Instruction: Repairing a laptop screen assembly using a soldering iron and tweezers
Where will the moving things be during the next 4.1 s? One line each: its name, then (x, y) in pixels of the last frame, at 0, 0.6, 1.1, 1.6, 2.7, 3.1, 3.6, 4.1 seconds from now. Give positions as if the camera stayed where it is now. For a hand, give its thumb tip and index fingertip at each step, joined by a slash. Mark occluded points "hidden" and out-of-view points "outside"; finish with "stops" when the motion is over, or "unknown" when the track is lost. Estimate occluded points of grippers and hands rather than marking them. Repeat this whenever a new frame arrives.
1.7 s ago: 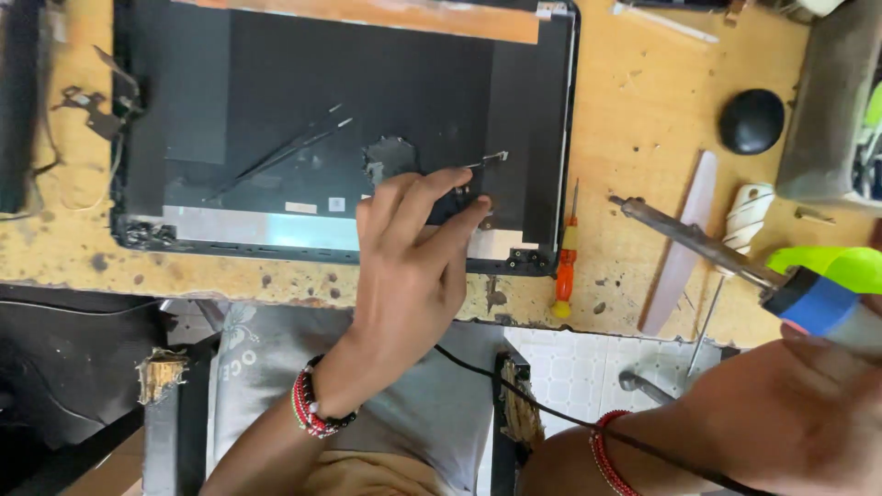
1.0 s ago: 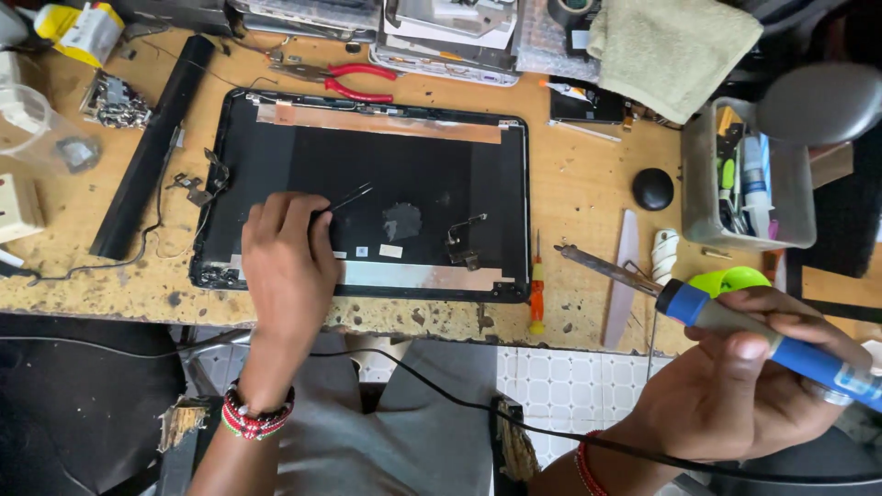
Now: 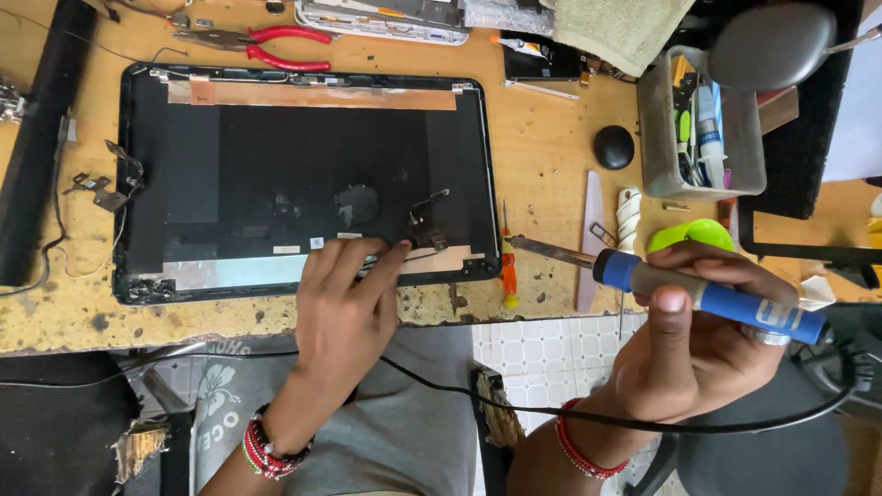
blue and grey soldering iron: (623, 271) (686, 270) (636, 295) (629, 284) (557, 275) stops
black tweezers: (391, 259) (338, 228) (335, 223) (332, 224) (400, 267) stops
left hand: (380, 263)/(406, 245) (330, 237)/(345, 218) (351, 242)/(346, 216) (330, 228)/(336, 225) (417, 255)/(425, 262) (410, 252)/(424, 258) (419, 249)/(425, 258) (416, 248)/(427, 257)
right hand: (672, 289)/(704, 275) (720, 325)/(759, 317) (649, 345)/(690, 342) (638, 321)/(683, 323) (595, 289)/(668, 245) (592, 290)/(666, 243) (591, 289)/(659, 241) (591, 286)/(652, 239)

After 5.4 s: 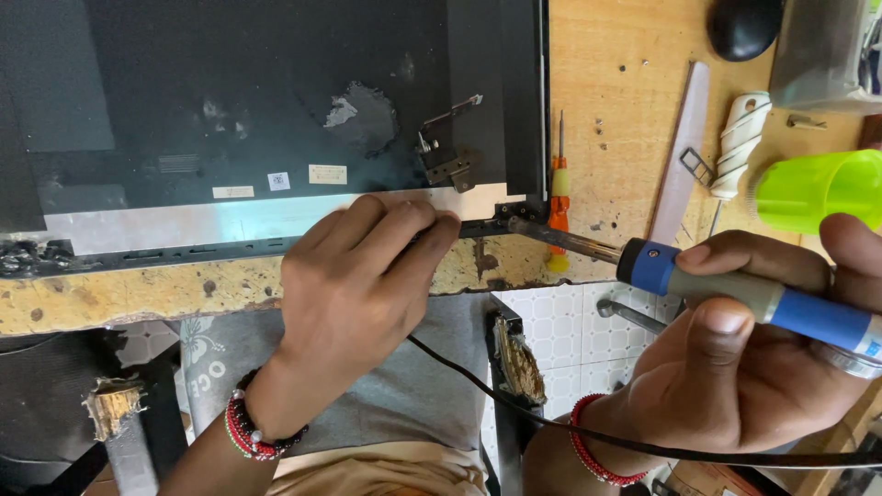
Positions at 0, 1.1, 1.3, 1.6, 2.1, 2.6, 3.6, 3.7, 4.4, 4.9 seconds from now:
blue and grey soldering iron: (653, 269) (654, 268) (653, 268) (653, 268) (650, 266) (808, 299) (767, 252) (755, 237) (700, 208) (684, 207)
black tweezers: (416, 238) (414, 239) (413, 239) (415, 238) (413, 238) (424, 216) (390, 193) (398, 188) (406, 187) (404, 192)
left hand: (426, 218)/(449, 223) (426, 214)/(448, 223) (431, 212)/(447, 223) (429, 213)/(448, 221) (433, 215)/(448, 223) (436, 212)/(442, 199) (379, 199)/(414, 171) (383, 199)/(424, 171) (417, 194)/(436, 181) (411, 201)/(435, 180)
right hand: (734, 306)/(826, 249) (736, 298)/(815, 259) (733, 302)/(812, 256) (739, 302)/(807, 256) (732, 306)/(813, 261) outside/(878, 331) outside outside/(867, 243) (806, 225)/(807, 214) (785, 223)/(798, 206)

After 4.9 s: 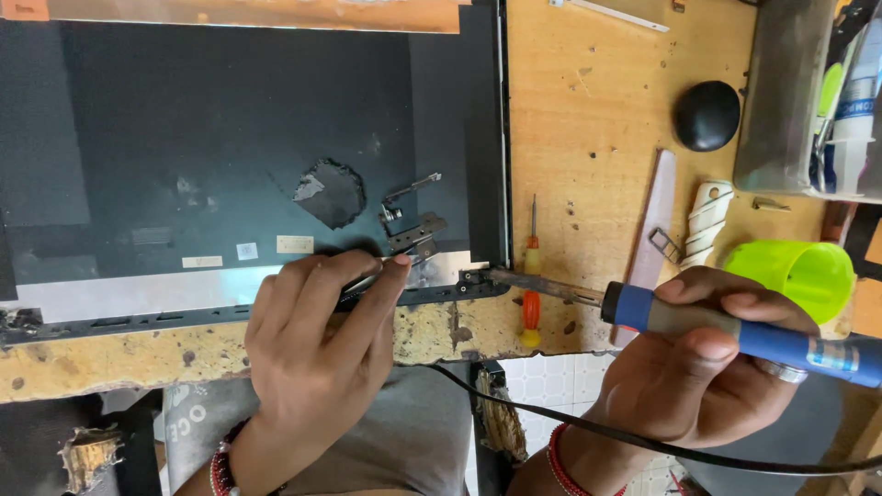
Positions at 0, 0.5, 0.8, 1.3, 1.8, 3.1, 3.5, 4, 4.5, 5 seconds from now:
blue and grey soldering iron: (634, 306) (637, 309) (643, 310) (641, 309) (635, 308) (643, 314) (639, 314) (639, 313) (642, 314) (650, 318)
left hand: (382, 281)/(404, 264) (381, 277)/(403, 263) (375, 276)/(401, 261) (374, 272)/(403, 258) (372, 270)/(403, 258) (376, 267)/(403, 256) (374, 267)/(402, 256) (380, 263)/(403, 253) stops
right hand: (718, 340)/(739, 313) (726, 338)/(740, 315) (735, 335)/(744, 316) (733, 336)/(749, 317) (728, 335)/(743, 317) (738, 346)/(746, 319) (736, 349)/(744, 316) (735, 344)/(741, 316) (738, 348)/(745, 317) (751, 355)/(751, 320)

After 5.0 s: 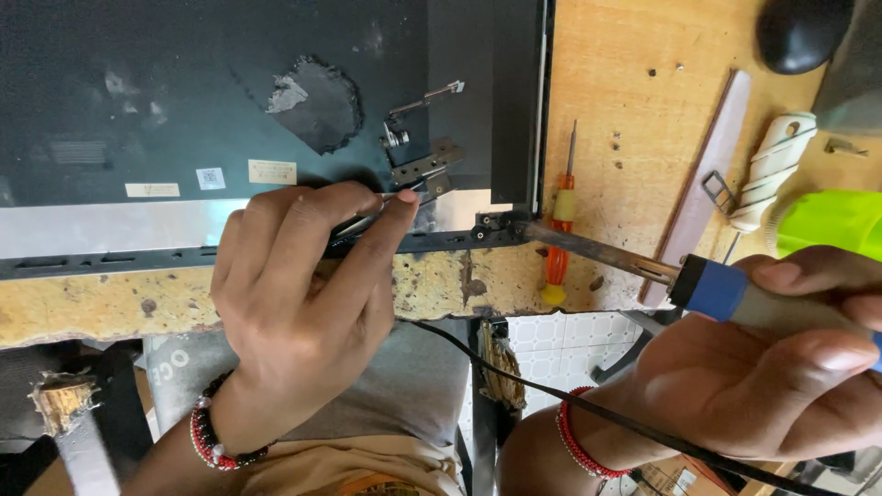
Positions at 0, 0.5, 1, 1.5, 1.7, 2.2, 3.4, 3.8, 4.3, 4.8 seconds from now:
blue and grey soldering iron: (717, 291) (715, 291) (709, 288) (702, 285) (697, 285) (700, 298) (673, 306) (695, 319) (676, 312) (667, 315)
left hand: (383, 207)/(410, 199) (378, 206)/(408, 198) (380, 205)/(409, 197) (383, 203)/(407, 200) (376, 202)/(408, 198) (381, 203)/(406, 198) (371, 204)/(405, 198) (363, 207)/(405, 198) (369, 206)/(406, 198) (371, 205)/(405, 199)
right hand: (867, 349)/(853, 300) (862, 353)/(845, 300) (851, 353)/(847, 296) (849, 352)/(840, 293) (841, 350)/(836, 295) (834, 375)/(835, 319) (799, 396)/(813, 352) (819, 417)/(783, 340) (787, 385)/(746, 346) (769, 388)/(741, 343)

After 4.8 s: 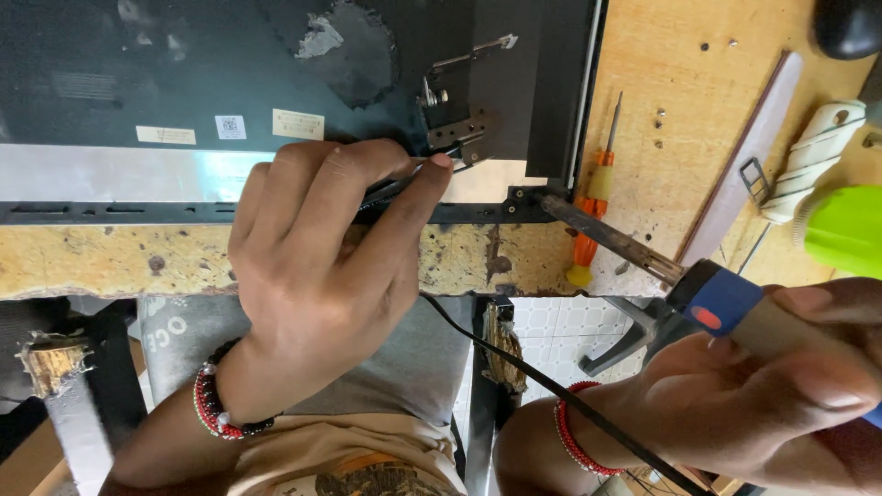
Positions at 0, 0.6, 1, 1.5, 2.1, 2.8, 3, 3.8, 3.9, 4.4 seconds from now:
blue and grey soldering iron: (722, 302) (739, 314) (725, 298) (720, 306) (721, 305) (864, 276) (878, 279) (752, 283) stops
left hand: (408, 169)/(442, 166) (408, 171)/(443, 169) (411, 172)/(442, 168) (411, 168)/(442, 168) (405, 172)/(441, 168) (403, 166)/(439, 167) (391, 175)/(440, 168) (405, 174)/(440, 170) (406, 173)/(439, 172) (396, 174)/(440, 172)
right hand: (858, 380)/(791, 335) outside/(795, 342) (864, 380)/(801, 330) (860, 388)/(802, 341) (865, 388)/(792, 330) outside/(807, 356) outside/(843, 354) outside/(835, 295) outside/(834, 296) outside/(841, 296)

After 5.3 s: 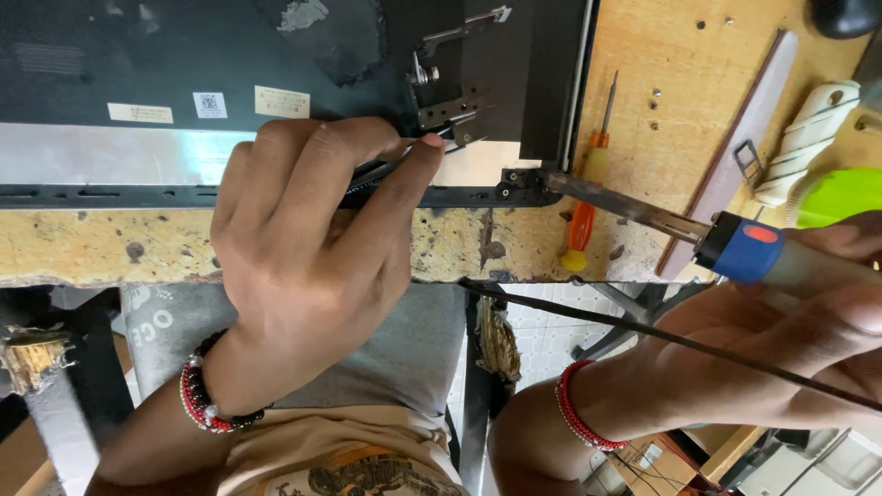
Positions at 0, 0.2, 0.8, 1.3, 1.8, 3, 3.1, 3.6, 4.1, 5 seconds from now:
blue and grey soldering iron: (748, 252) (756, 256) (757, 263) (751, 262) (747, 263) (743, 272) (741, 269) (742, 271) (740, 272) (752, 275)
right hand: outside/(870, 278) outside/(855, 274) outside/(854, 282) outside/(872, 278) outside/(856, 279) (871, 343)/(811, 292) (867, 341)/(867, 289) (874, 344)/(820, 290) (874, 342)/(802, 278) outside/(830, 323)

